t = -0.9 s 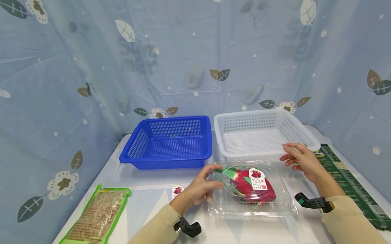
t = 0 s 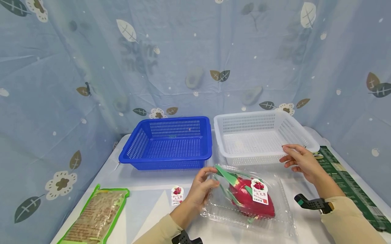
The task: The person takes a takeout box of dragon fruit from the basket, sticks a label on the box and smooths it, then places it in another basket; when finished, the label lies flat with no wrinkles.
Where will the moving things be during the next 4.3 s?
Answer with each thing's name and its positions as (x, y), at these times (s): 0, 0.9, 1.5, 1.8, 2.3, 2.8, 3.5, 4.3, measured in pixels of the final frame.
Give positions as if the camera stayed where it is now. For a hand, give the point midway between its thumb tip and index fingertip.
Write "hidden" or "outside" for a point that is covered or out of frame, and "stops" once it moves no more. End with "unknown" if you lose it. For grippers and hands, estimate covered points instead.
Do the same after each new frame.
clear takeout box of dragon fruit: (249, 199) (246, 166) (244, 134) (246, 126) (257, 129) (256, 135) (259, 136) (261, 137)
left hand: (216, 178) (205, 152) (210, 125) (215, 118) (229, 117) (231, 122) (235, 123) (236, 132)

